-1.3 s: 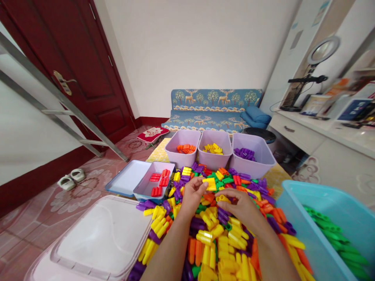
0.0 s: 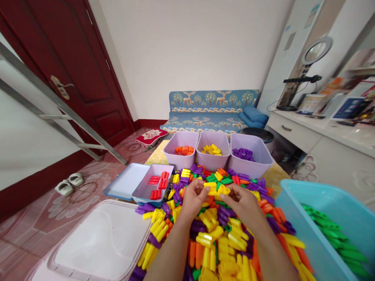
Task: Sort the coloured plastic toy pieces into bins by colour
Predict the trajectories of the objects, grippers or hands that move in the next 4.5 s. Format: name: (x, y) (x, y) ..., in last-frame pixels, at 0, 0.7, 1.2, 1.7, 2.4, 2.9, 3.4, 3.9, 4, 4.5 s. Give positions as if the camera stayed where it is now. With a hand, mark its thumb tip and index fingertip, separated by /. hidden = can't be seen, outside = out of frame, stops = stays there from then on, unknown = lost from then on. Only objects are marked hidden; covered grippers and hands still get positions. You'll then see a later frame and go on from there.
yellow plastic toy piece: (223, 190) (225, 192) (220, 201) hidden hidden hidden hidden hidden hidden hidden
yellow plastic toy piece: hidden hidden hidden (224, 192) (222, 192) (222, 192) (217, 192) (214, 194) (215, 194) (219, 200)
left hand: (211, 187)/(205, 188) (208, 184)/(204, 186) (205, 181)/(205, 187) (205, 187)/(206, 186) (212, 198)/(215, 188) (214, 197)/(214, 185) (216, 194)/(216, 186) (214, 190)/(214, 188) (215, 192)/(214, 189) (209, 187)/(209, 191)
right hand: (223, 195)/(226, 197) (222, 195)/(221, 186) (220, 192)/(218, 193) (226, 195)/(221, 183) (220, 198)/(214, 190) (221, 197)/(217, 191) (216, 197)/(214, 187) (217, 199)/(214, 195) (214, 200)/(213, 196) (218, 205)/(215, 203)

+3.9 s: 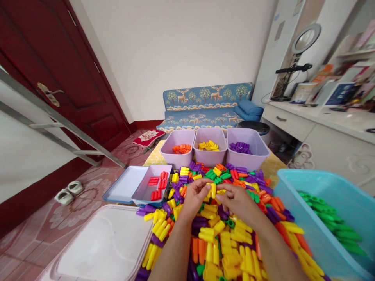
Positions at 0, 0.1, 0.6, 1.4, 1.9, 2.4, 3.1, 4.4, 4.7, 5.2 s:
yellow plastic toy piece: (213, 190) (213, 190) (218, 196) (218, 200) (218, 200) (218, 200) hidden hidden hidden hidden
green plastic toy piece: hidden hidden (210, 178) (210, 178) (209, 182) (211, 185) (219, 190) (345, 176) outside outside
green plastic toy piece: hidden hidden hidden hidden hidden hidden hidden (232, 199) (232, 199) (222, 193)
left hand: (212, 186)/(213, 184) (214, 188)/(212, 185) (208, 184)/(208, 187) (201, 184)/(204, 183) (201, 186)/(204, 182) (209, 195)/(209, 175) (212, 197)/(219, 179) (217, 196)/(219, 186) (217, 195)/(219, 187) (218, 200)/(221, 187)
right hand: (217, 195)/(214, 191) (214, 196)/(213, 192) (218, 200)/(215, 199) (219, 181)/(212, 175) (214, 189)/(206, 179) (216, 192)/(205, 183) (215, 191)/(214, 186) (328, 180)/(310, 172) (256, 181)/(251, 176) (225, 198)/(221, 192)

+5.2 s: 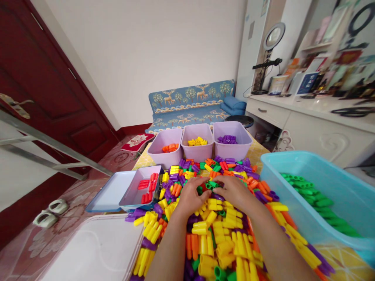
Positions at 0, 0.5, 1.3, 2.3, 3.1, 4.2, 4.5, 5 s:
green plastic toy piece: (212, 185) (300, 150) hidden hidden hidden hidden hidden hidden
orange plastic toy piece: hidden hidden (208, 184) (209, 182) (206, 184) (207, 183) (188, 166) hidden
left hand: (209, 192)/(210, 179) (205, 186)/(207, 179) (199, 188)/(194, 174) (202, 179)/(203, 184) (202, 180)/(205, 181) (198, 177)/(202, 180) (196, 181)/(201, 183) (194, 180)/(199, 182)
right hand: (215, 189)/(211, 183) (297, 157)/(286, 155) (219, 191)/(214, 180) (208, 186)/(208, 181) (210, 184)/(207, 180) (212, 183)/(208, 177) (192, 162)/(189, 161) (186, 164)/(179, 163)

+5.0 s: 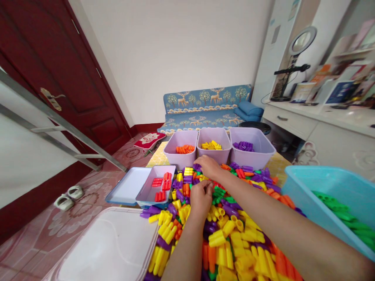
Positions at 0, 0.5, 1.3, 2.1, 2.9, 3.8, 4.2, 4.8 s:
green plastic toy piece: hidden hidden (218, 186) (265, 169) hidden hidden hidden hidden
green plastic toy piece: hidden hidden hidden hidden (215, 191) (222, 196) (259, 171) hidden
left hand: (211, 185)/(215, 188) (211, 185)/(215, 188) (214, 190)/(215, 176) (219, 185)/(219, 178) (215, 191)/(220, 185) (222, 185)/(229, 182) (214, 180)/(216, 181) (209, 178)/(212, 184)
right hand: (201, 167)/(194, 166) (200, 177)/(195, 171) (228, 193)/(217, 184) (268, 175)/(267, 176) (232, 202)/(222, 188) (223, 199)/(221, 196) (260, 177)/(263, 179) (243, 213)/(235, 194)

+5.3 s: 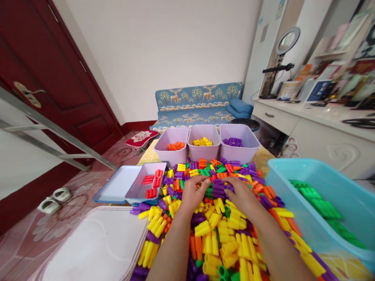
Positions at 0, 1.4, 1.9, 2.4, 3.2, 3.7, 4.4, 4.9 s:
purple plastic toy piece: (219, 189) (218, 189) (229, 139) hidden hidden hidden hidden hidden
pile of mixed-colour toy pieces: (217, 219) (217, 219) (217, 219) (217, 219) (216, 225) (220, 234) (231, 232) (221, 231)
left hand: (208, 180)/(210, 181) (201, 181)/(199, 171) (202, 177)/(204, 176) (205, 179)/(206, 178) (189, 171)/(194, 169) (198, 161)/(201, 159) (205, 169)/(207, 165) (190, 239)/(182, 208)
right hand: (226, 189)/(220, 181) (221, 187)/(215, 180) (236, 157)/(238, 147) (239, 230)/(237, 203) (202, 235)/(198, 205) (214, 197)/(209, 191) outside (221, 204)/(216, 188)

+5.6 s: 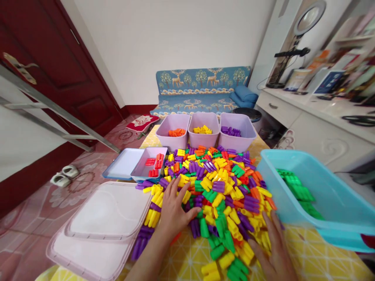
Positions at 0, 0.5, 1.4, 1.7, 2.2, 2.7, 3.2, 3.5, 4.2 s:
yellow plastic toy piece: hidden hidden hidden hidden (207, 171) (219, 166) (211, 181) (214, 168) hidden
pile of mixed-colour toy pieces: (211, 199) (203, 190) stops
left hand: (198, 207)/(190, 184) (199, 207)/(189, 181) (209, 186)/(206, 166) (200, 178)/(203, 168) (200, 173)/(201, 172) (197, 172)/(200, 163) (192, 170)/(197, 166) stops
right hand: (254, 236)/(266, 213) (209, 202)/(214, 180) (212, 178)/(209, 166) (213, 175)/(208, 171) (209, 175)/(206, 169) (223, 162)/(222, 161) (211, 176)/(208, 175) (212, 162)/(209, 162) (210, 170)/(199, 162)

